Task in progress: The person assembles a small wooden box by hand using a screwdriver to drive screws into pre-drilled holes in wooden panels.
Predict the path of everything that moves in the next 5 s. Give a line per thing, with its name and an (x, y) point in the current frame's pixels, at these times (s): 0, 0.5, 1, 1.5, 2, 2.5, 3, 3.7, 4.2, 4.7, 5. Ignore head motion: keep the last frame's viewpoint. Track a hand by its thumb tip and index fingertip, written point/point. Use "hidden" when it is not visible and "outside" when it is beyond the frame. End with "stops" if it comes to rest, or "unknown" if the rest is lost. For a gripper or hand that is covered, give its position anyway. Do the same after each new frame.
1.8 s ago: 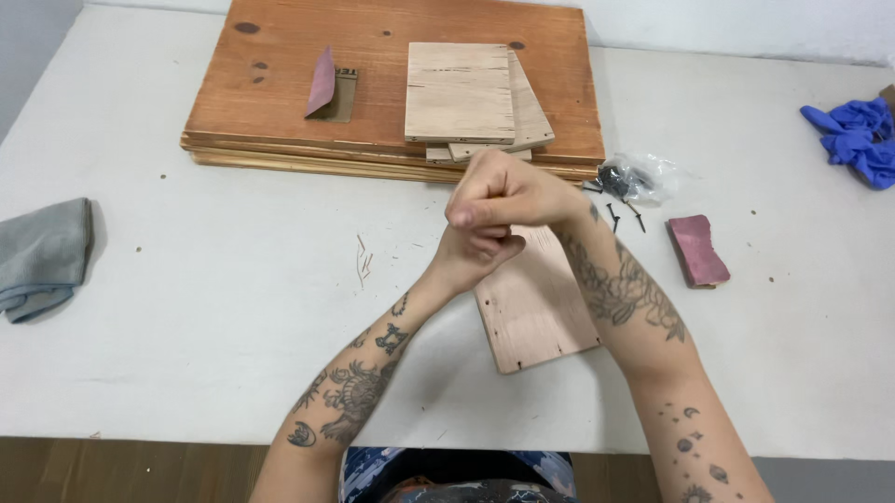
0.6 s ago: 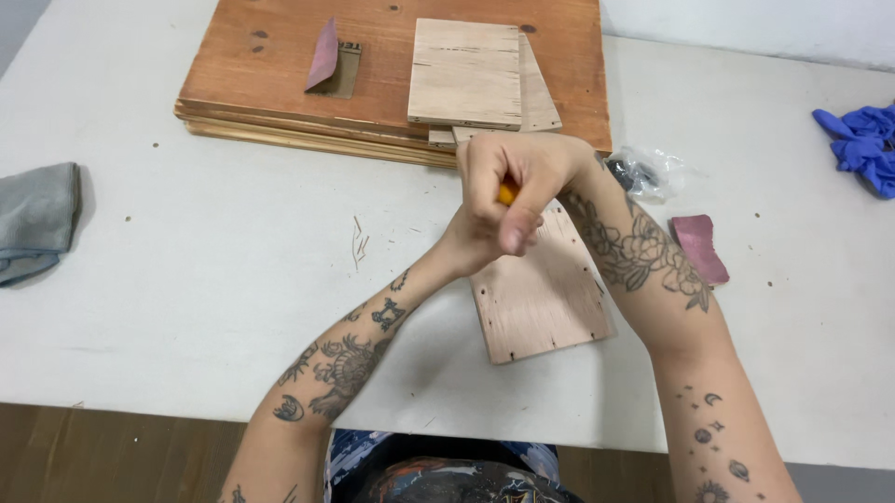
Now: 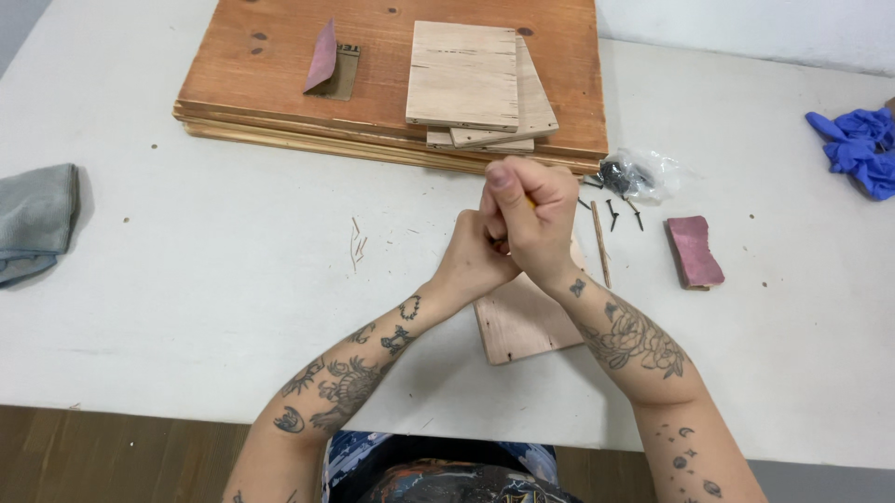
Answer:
yellow and black screwdriver: (515, 228) (508, 227) (501, 226) (495, 226) (505, 209) (499, 196) (506, 202) (513, 204) (494, 197) (499, 189) (489, 204)
left hand: (536, 251)/(494, 258) (516, 231)/(497, 236) (522, 232)/(498, 240) (537, 230)/(515, 229) (536, 232)/(510, 237) (527, 241)/(513, 224) (550, 226)/(534, 210) (540, 216)/(526, 227) (514, 220)/(502, 235) (522, 228)/(522, 235) (512, 223)/(496, 232)
right hand: (492, 159)/(489, 219) (435, 175)/(490, 209) (454, 198)/(485, 243) (464, 141)/(486, 197) (461, 178)/(488, 222) (503, 107)/(481, 161) (461, 201)/(427, 150) (465, 177)/(453, 163) (450, 152)/(466, 134) (466, 236)/(449, 217) (436, 160)/(467, 148)

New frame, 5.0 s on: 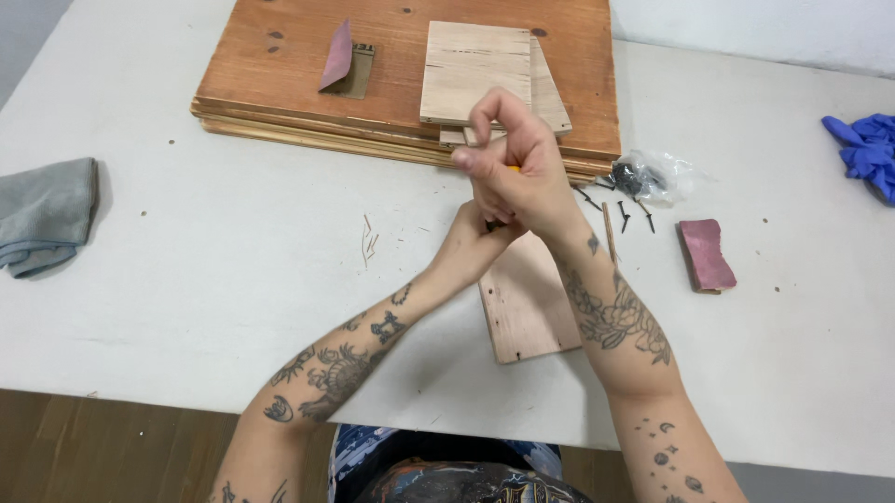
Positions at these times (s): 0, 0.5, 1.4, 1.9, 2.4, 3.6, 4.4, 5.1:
yellow and black screwdriver: (503, 200) (513, 185) (494, 202) (519, 192) (503, 198) hidden (544, 200) (513, 184)
left hand: (525, 220)/(509, 228) (536, 225)/(525, 215) (536, 214)/(524, 192) (548, 242)/(530, 220) (536, 214)/(524, 218) (542, 247)/(535, 232) (563, 246)/(563, 208) (544, 224)/(526, 217)
right hand: (454, 155)/(485, 143) (456, 191)/(466, 173) (492, 203)/(450, 200) (490, 192)/(502, 139) (512, 192)/(483, 161) (484, 172)/(534, 223) (559, 247)/(558, 233) (471, 209)/(489, 215)

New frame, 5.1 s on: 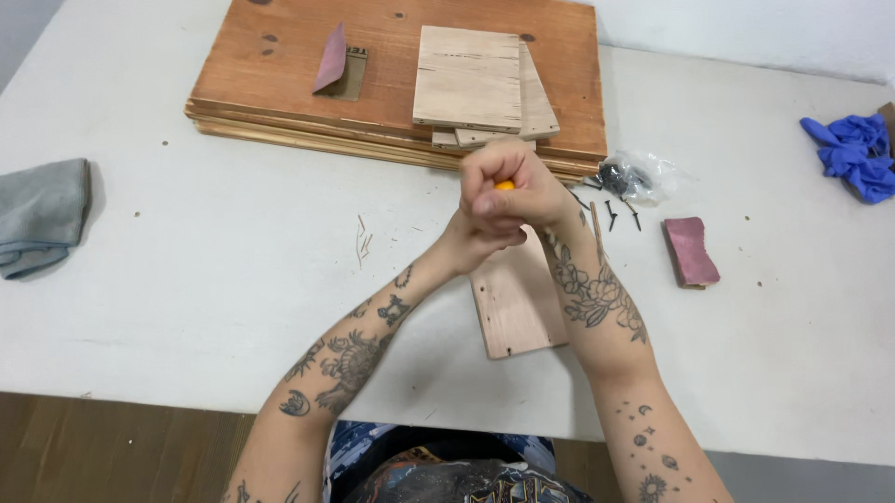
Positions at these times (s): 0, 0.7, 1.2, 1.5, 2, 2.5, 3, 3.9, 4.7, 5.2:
yellow and black screwdriver: (503, 190) (527, 223) (501, 220) (499, 189) (513, 232) (518, 228) (503, 208) (507, 228) (525, 213) (519, 174)
black screw: hidden hidden hidden hidden hidden hidden hidden (481, 264) (476, 228) hidden
left hand: (534, 229)/(516, 223) (533, 254)/(537, 230) (524, 224)/(512, 220) (519, 225)/(504, 245) (531, 248)/(528, 243) (550, 247)/(533, 235) (539, 236)/(529, 224) (488, 280)/(495, 227) (492, 284)/(489, 251) (489, 273)/(482, 265)
right hand: (464, 212)/(481, 219) (510, 178)/(508, 212) (492, 270)/(503, 257) (450, 188)/(464, 205) (531, 159)/(520, 188) (516, 286)/(530, 265) (457, 220)/(477, 238) (493, 225)/(513, 242) (521, 228)/(545, 244) (533, 208)/(544, 209)

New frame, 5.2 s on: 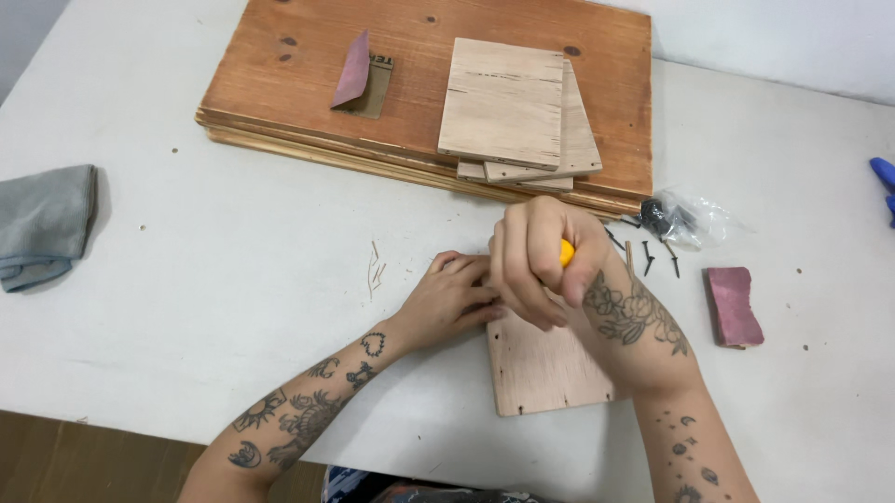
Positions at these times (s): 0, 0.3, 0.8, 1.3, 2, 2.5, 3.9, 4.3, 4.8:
yellow and black screwdriver: (555, 257) (529, 248) (517, 274) (511, 253) (528, 240) (531, 265) (545, 252) (576, 285) (539, 308)
left hand: (505, 316)/(497, 302) (501, 312)/(496, 301) (506, 313)/(494, 306) (503, 311)/(502, 292) (490, 383)/(510, 289) (491, 386)/(510, 293) (510, 372)/(509, 287) (512, 375)/(510, 288) (507, 317)/(521, 267)
right hand: (571, 317)/(581, 296) (502, 276)/(539, 291) (484, 237)/(509, 285) (467, 270)/(517, 298) (539, 273)/(551, 274) (492, 245)/(505, 294) (498, 262)/(529, 295) (537, 283)/(548, 318) (546, 364)/(553, 336)

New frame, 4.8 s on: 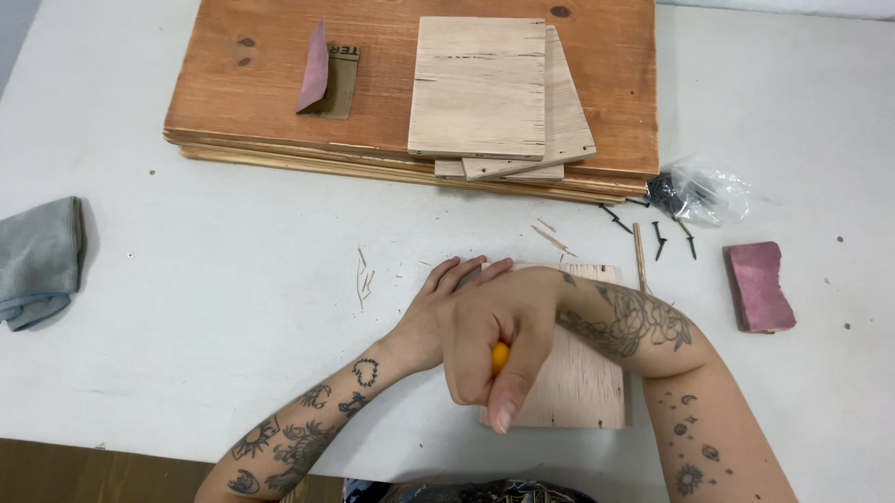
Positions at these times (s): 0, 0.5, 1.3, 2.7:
yellow and black screwdriver: (498, 355) (504, 332) (448, 299) (570, 362)
left hand: (497, 329)/(508, 276) (501, 347)/(498, 298) (483, 324)/(487, 291) (512, 312)/(518, 260)
right hand: (503, 426)/(519, 382) (451, 352)/(474, 363) (477, 364)/(513, 332) (537, 348)/(524, 363)

